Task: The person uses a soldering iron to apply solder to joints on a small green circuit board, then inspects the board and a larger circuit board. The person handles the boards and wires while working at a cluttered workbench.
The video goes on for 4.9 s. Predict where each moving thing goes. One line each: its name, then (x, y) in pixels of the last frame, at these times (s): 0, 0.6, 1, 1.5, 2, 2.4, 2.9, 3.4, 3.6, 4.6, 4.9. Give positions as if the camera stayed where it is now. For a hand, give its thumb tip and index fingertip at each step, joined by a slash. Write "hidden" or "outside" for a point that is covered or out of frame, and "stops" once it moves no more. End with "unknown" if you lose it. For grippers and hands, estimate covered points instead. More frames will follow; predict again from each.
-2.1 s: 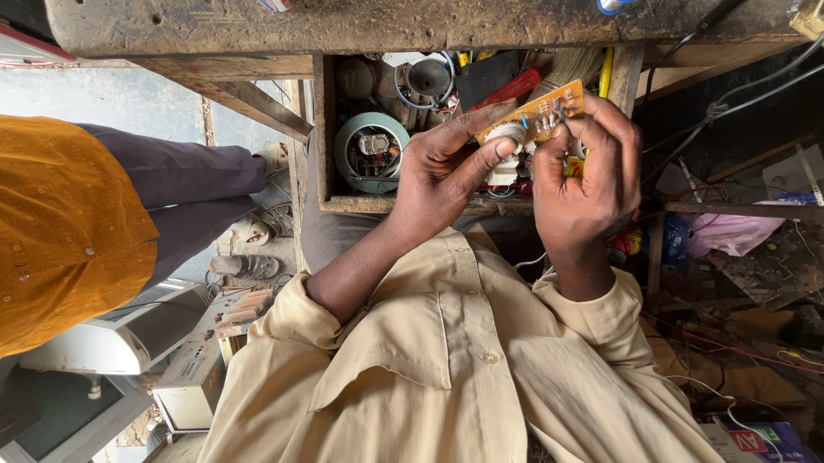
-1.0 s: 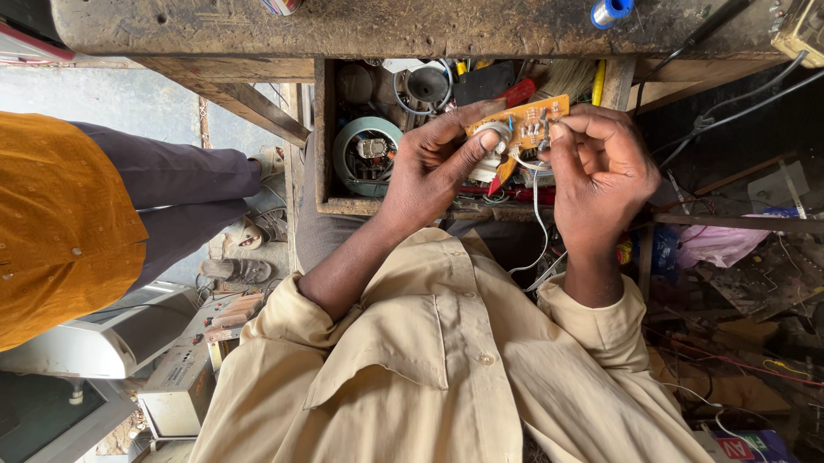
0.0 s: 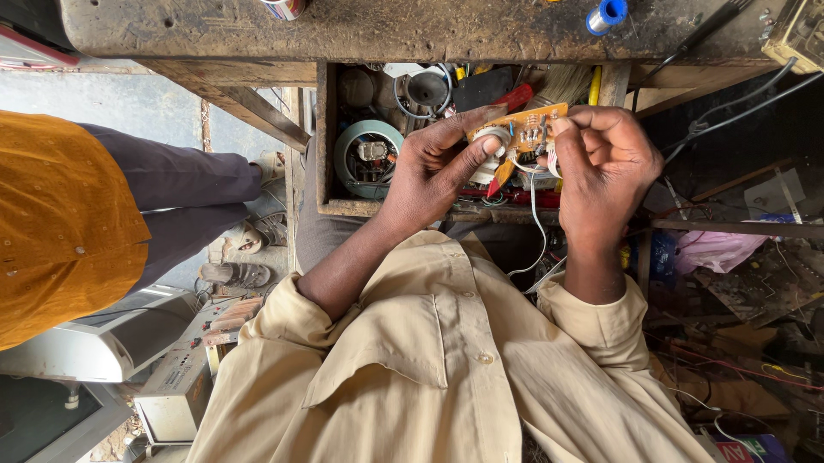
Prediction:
small green and orange circuit board with white wires: (520, 130) (519, 130) (521, 111) (536, 59) (538, 95) (540, 95) (537, 97) (534, 97) stops
left hand: (492, 147)/(502, 111) (490, 144)/(499, 110) (486, 118)/(488, 71) (501, 113)/(511, 44) (487, 106)/(511, 74) (483, 101)/(511, 73) (476, 92)/(510, 72) (496, 123)/(503, 64) (500, 132)/(501, 57) stops
right hand: (561, 122)/(568, 118) (562, 127)/(565, 121) (547, 132)/(558, 110) (517, 127)/(532, 107) (570, 116)/(613, 79) (569, 118)/(606, 88) (564, 123)/(602, 98) (561, 124)/(599, 98) (554, 126)/(596, 100) stops

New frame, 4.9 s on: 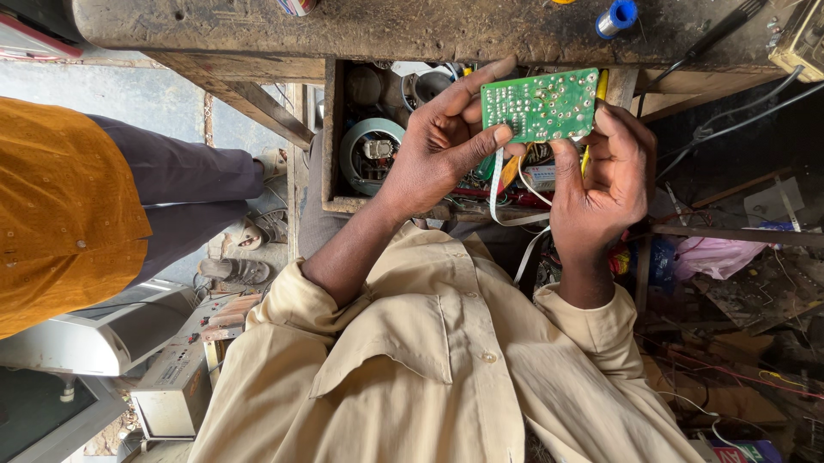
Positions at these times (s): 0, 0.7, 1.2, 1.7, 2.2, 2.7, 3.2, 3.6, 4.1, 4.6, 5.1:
small green and orange circuit board with white wires: (539, 107) (521, 82) (485, 53) (470, 34) (545, 118) (565, 175) (648, 171) (710, 133) (726, 121) (515, 208) (592, 140)
left hand: (505, 134)/(508, 61) (483, 106)/(486, 68) (450, 84)/(446, 34) (436, 70)/(435, 25) (509, 143)/(521, 94) (501, 190)/(542, 112) (484, 164)/(501, 129) (459, 152)/(465, 143) (486, 218)/(503, 180) (506, 155)/(537, 129) (503, 203)/(519, 166)
right hand: (559, 139)/(604, 110) (513, 179)/(512, 169) (640, 184)/(644, 174) (697, 214)/(702, 203) (609, 179)/(680, 130) (593, 147)/(619, 148) (655, 143)/(688, 144) (690, 140)/(728, 129) (708, 142)/(728, 158) (533, 209)/(555, 196) (603, 172)/(642, 157)

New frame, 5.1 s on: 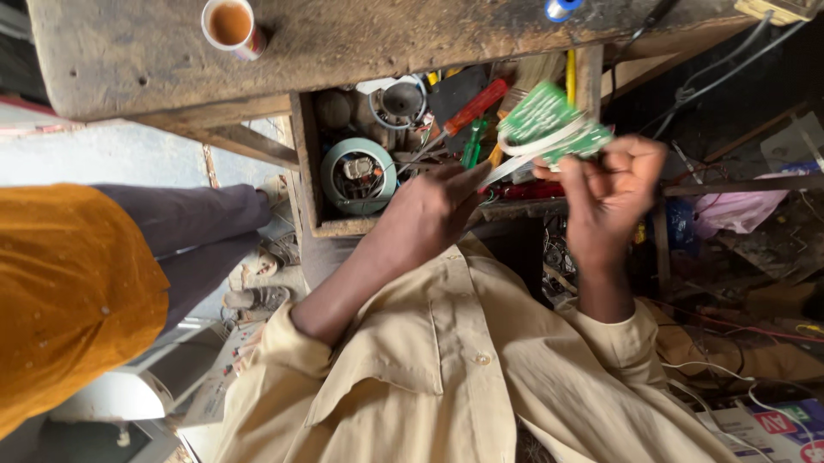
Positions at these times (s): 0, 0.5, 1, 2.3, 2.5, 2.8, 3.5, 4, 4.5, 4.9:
small green and orange circuit board with white wires: (554, 127) (492, 225) (483, 232) (508, 153) (515, 159) (568, 182) (630, 266) hidden hidden hidden
left hand: (477, 204)/(487, 164) (459, 229)/(481, 218) (483, 209)/(499, 192) (501, 198)/(490, 169) (494, 210)/(493, 163) (533, 261)/(541, 186) (511, 199)/(505, 163) (503, 197)/(504, 154) (484, 99)/(472, 31) (477, 56)/outside
right hand: (570, 158)/(607, 136) (500, 228)/(496, 208) (509, 236)/(511, 185) (520, 189)/(540, 155) (511, 197)/(542, 167) (574, 214)/(616, 194) (649, 249)/(639, 249) (612, 261)/(623, 252) (712, 310)/(731, 314) (606, 72)/(655, 34)

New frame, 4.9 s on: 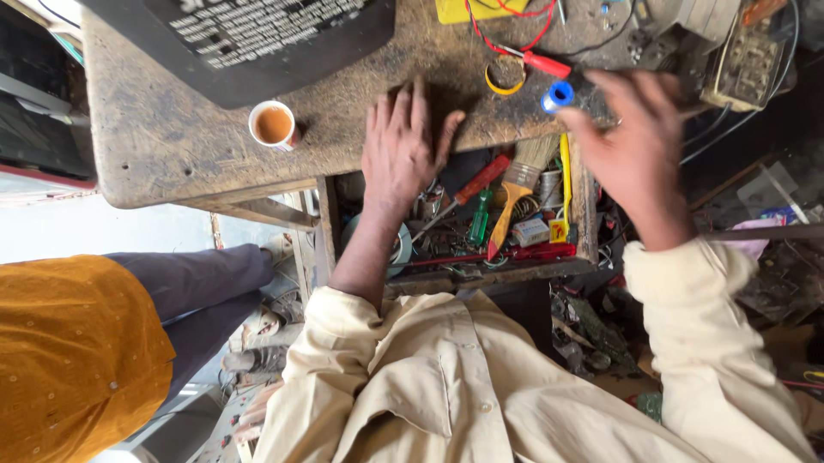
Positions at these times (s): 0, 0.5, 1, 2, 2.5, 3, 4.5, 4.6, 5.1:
large orange circuit board with green underside: hidden outside outside (550, 145) (524, 160) (535, 160) (556, 150) stops
left hand: (459, 116)/(415, 73) (451, 106)/(412, 79) (459, 103)/(419, 79) (395, 135)/(398, 108) (419, 180)/(403, 149) (433, 185)/(408, 149) (480, 211)/(452, 173) (481, 212)/(455, 173) (491, 219)/(460, 178)
right hand: (566, 112)/(598, 80) (571, 23)/outside outside (622, 205)/(611, 181) (586, 210)/(576, 184) (589, 208)/(581, 181) (606, 189)/(596, 164) (605, 191)/(595, 165) (603, 196)/(594, 169)

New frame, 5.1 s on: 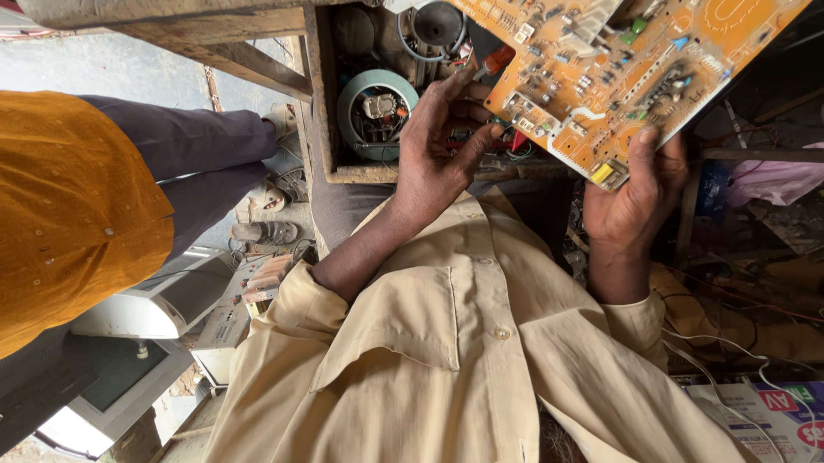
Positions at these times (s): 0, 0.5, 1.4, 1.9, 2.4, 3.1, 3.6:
left hand: (498, 133)/(474, 65) (497, 130)/(479, 77) (499, 130)/(487, 80) (501, 132)/(489, 82) (501, 133)/(490, 81) (501, 134)/(489, 83) (506, 134)/(497, 82)
right hand: (648, 132)/(648, 95) (639, 140)/(644, 104) (638, 141)/(639, 107) (636, 140)/(642, 107) (635, 142)/(645, 107) (622, 142)/(629, 111) (623, 145)/(629, 118)

